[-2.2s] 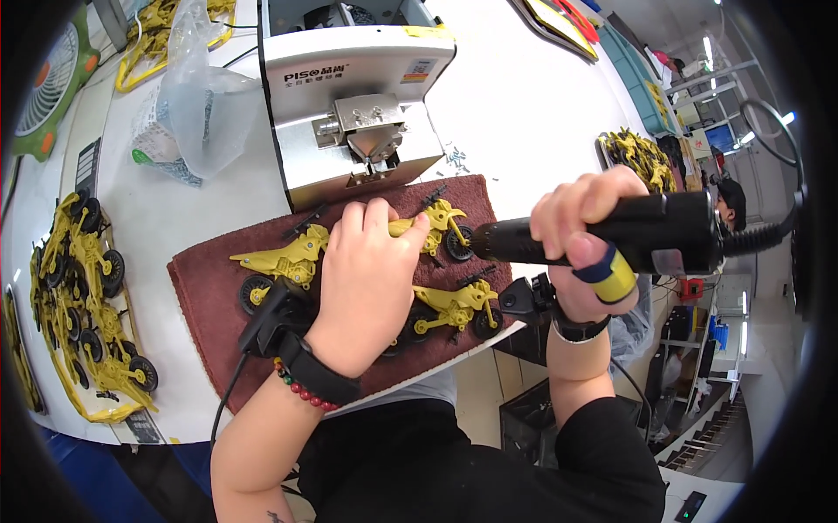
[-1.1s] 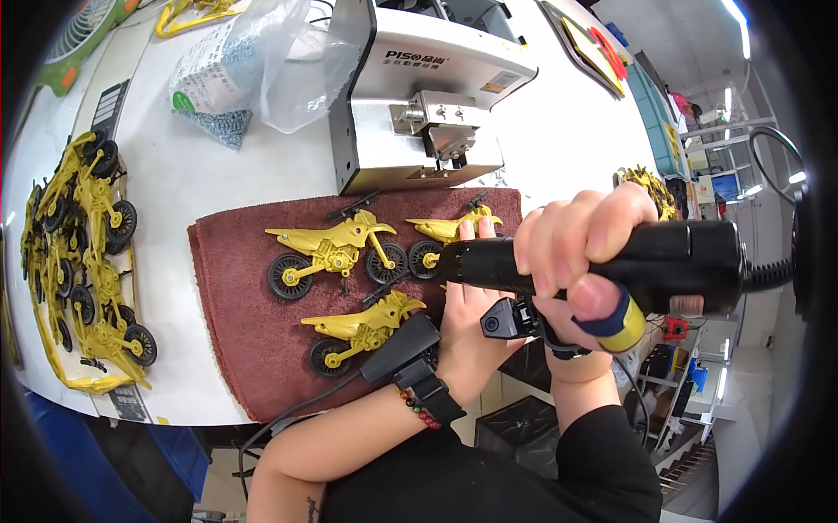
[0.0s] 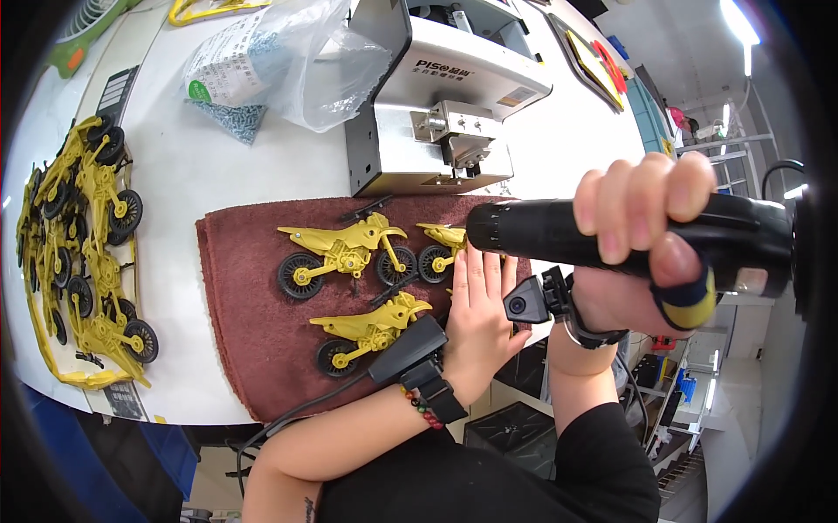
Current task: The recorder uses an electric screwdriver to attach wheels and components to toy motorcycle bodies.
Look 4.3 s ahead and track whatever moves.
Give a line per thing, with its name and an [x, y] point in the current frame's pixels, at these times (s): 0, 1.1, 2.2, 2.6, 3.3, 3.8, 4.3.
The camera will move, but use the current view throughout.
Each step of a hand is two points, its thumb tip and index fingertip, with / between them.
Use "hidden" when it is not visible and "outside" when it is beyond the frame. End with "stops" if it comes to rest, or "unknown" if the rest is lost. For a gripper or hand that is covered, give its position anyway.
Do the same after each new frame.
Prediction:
black electric screwdriver: [635, 238] [649, 171] [528, 433] [635, 161] [535, 392] [663, 178] [598, 385]
left hand: [527, 328]/[509, 253] [476, 392]/[472, 325] [360, 351]/[367, 315] [362, 352]/[374, 316] [358, 353]/[374, 317] stops
right hand: [673, 266]/[687, 214] [681, 141]/[692, 109] [519, 515]/[573, 484] [692, 141]/[687, 114] [499, 456]/[548, 404] [737, 186]/[740, 146] [600, 445]/[644, 404]

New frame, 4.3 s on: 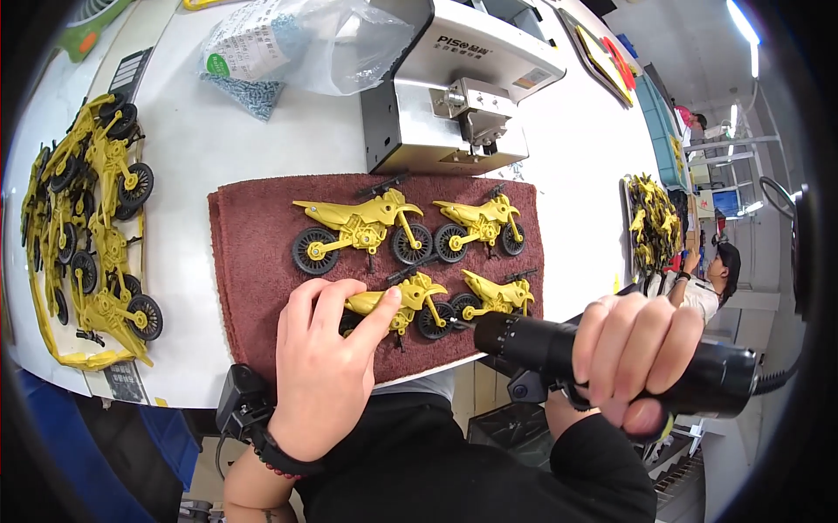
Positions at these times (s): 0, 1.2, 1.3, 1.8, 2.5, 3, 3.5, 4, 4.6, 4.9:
black electric screwdriver: [618, 360] [648, 149] [648, 242] [495, 419] [692, 180] [545, 370] [475, 382] [676, 156] [632, 350] [625, 361]
yellow toy motorcycle: [395, 305] [395, 305] [395, 305] [395, 305] [395, 305] [395, 305] [395, 305] [338, 305] [327, 300] [327, 300]
left hand: [364, 337]/[390, 297] [418, 343]/[424, 295] [455, 373]/[451, 295] [446, 333]/[449, 283] [450, 368]/[460, 290] [423, 334]/[430, 290] [444, 353]/[437, 302] [432, 367]/[388, 279] [469, 326]/[475, 286] [470, 327]/[478, 288]
right hand: [622, 423]/[664, 378] [696, 134]/[697, 90] [723, 282]/[741, 244] [470, 494]/[520, 464] [777, 228]/[772, 172] [575, 475]/[644, 388] [408, 459]/[483, 376] [729, 146]/[733, 123] [641, 397]/[664, 355] [616, 405]/[640, 375]

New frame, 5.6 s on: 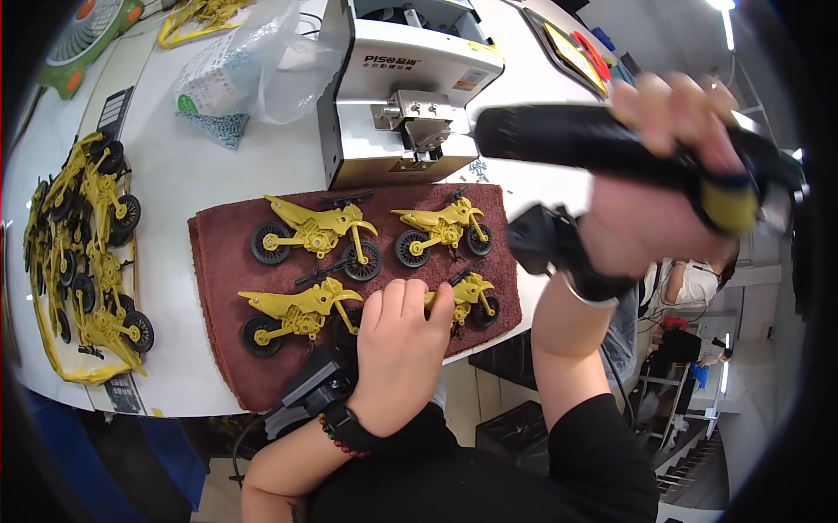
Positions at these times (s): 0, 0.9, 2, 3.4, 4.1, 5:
black electric screwdriver: [628, 146] [590, 304] [582, 114] [609, 335] [611, 343] [637, 323]
yellow toy motorcycle: [457, 298] [457, 298] [457, 298] [457, 298] [410, 300] [423, 300]
left hand: [437, 330]/[440, 289] [432, 328]/[437, 290] [421, 326]/[430, 286] [444, 321]/[450, 285] [470, 309]/[464, 294] [395, 7]/outside
right hand: [716, 187]/[717, 134] [575, 342]/[606, 301] [655, 136]/[642, 69] [630, 367]/[649, 331] [639, 366]/[648, 341] [661, 355]/[672, 318]

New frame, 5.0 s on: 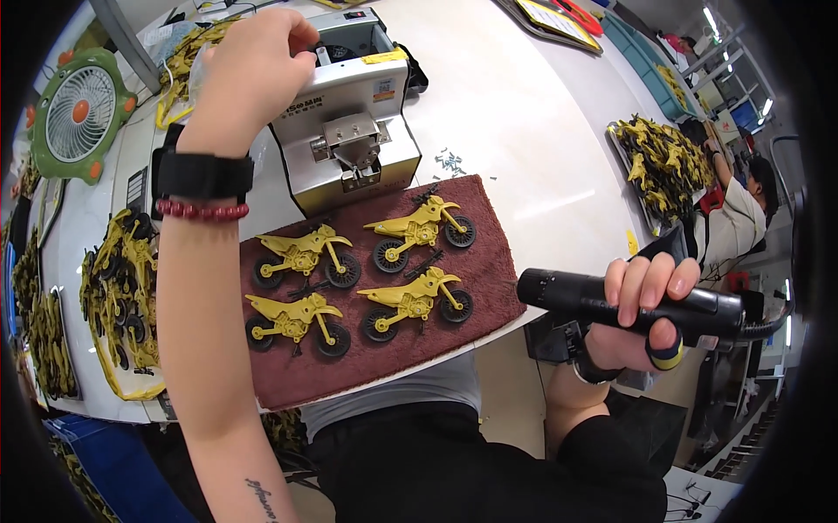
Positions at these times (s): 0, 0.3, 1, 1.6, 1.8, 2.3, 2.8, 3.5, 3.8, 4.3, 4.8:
black electric screwdriver: [631, 302] [631, 204] [468, 154] [560, 312] [550, 330] [655, 247] [381, 143] [431, 376] [418, 357] [435, 89] [399, 285]
left hand: [307, 53]/[304, 44] [432, 292]/[414, 242] [456, 345]/[442, 284] unknown
right hand: [664, 340]/[679, 290] [720, 226]/[719, 169] [517, 162]/[514, 117] [559, 363]/[588, 316] [541, 383]/[570, 344] [769, 302]/[779, 247] [410, 97]/[387, 65] [411, 443]/[430, 416] [399, 434]/[399, 402] outside [418, 355]/[463, 258]

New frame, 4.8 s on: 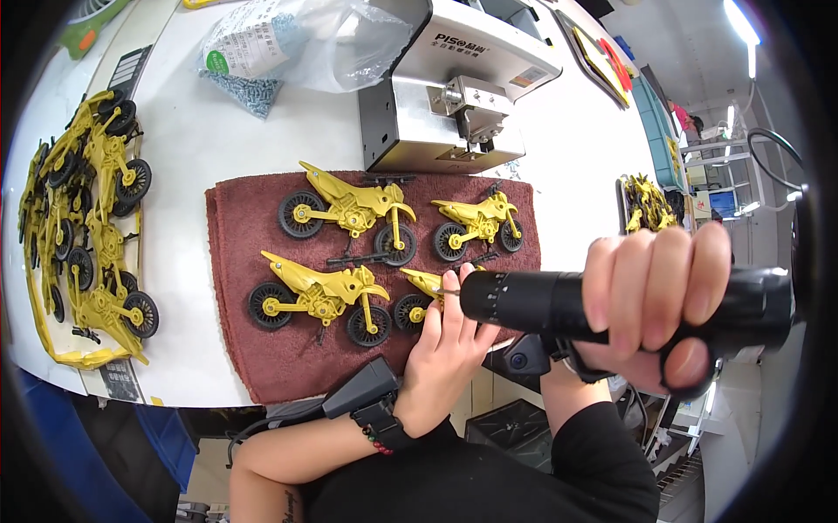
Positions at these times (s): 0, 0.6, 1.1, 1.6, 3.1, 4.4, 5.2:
black electric screwdriver: [622, 306] [596, 297] [659, 318] [622, 329] [592, 327] [600, 304] [592, 313]
yellow toy motorcycle: [351, 207] [351, 207] [351, 207] [365, 200] [485, 209] [142, 478] hidden
yellow toy motorcycle: [478, 218] [478, 218] [478, 218] [478, 218] [474, 227] [164, 488] hidden
yellow toy motorcycle: [322, 293] [322, 293] [322, 293] [327, 284] [485, 200] [169, 498] hidden
yellow toy motorcycle: [436, 288] [436, 288] [450, 305] [289, 229] [462, 177] [129, 458] hidden
left hand: [471, 330]/[485, 293] [469, 337]/[476, 306] [471, 351]/[498, 310] [319, 333]/[348, 223] [464, 274]/[488, 214] [197, 491]/[167, 479] [125, 301]/[56, 259]
right hand: [677, 370]/[705, 303] [561, 352]/[598, 280] [715, 346]/[723, 318] [661, 340]/[665, 320] [599, 310]/[598, 300] [643, 301]/[642, 283] [638, 307]/[639, 289]

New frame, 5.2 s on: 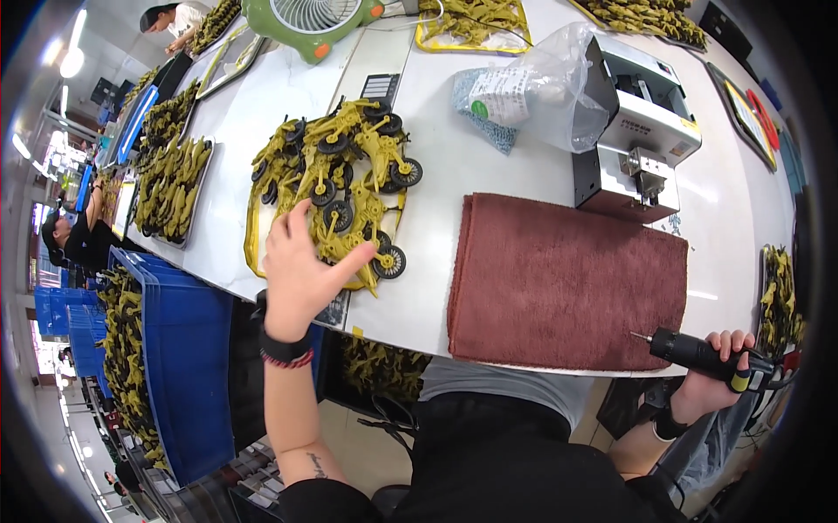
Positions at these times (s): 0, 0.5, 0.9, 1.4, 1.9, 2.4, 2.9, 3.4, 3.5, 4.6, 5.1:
black electric screwdriver: [707, 360] [708, 356] [707, 350] [705, 350] [704, 353] [701, 360] [699, 376] [702, 385] [702, 386] [703, 359] [694, 348]
yellow toy motorcycle: [346, 248] [324, 264] [321, 234] [344, 216] [329, 235] [284, 258] [543, 281] [560, 256] [561, 250] [627, 270] [627, 270]
yellow toy motorcycle: [368, 209] [368, 209] [368, 209] [356, 222] [340, 242] [289, 269] [542, 300] [551, 304] stops
yellow toy motorcycle: hidden hidden hidden hidden [326, 221] [280, 241] [545, 255] [548, 248] stops
left hand: [367, 250]/[303, 203] [343, 257]/[307, 232] [336, 229]/[305, 164] [370, 228]/[300, 196] [355, 252]/[303, 204] [302, 280]/[246, 224] [532, 315]/[567, 240] [541, 269]/[555, 243] [547, 266]/[560, 235] unknown
right hand: [742, 360]/[746, 344] [741, 355]/[745, 341] [738, 347]/[743, 333] [736, 342]/[740, 330] [736, 348]/[740, 335] [736, 359]/[740, 345] [728, 383]/[734, 365] [728, 393]/[736, 378] [729, 394]/[737, 378] [733, 356]/[738, 343] [730, 344]/[736, 329]

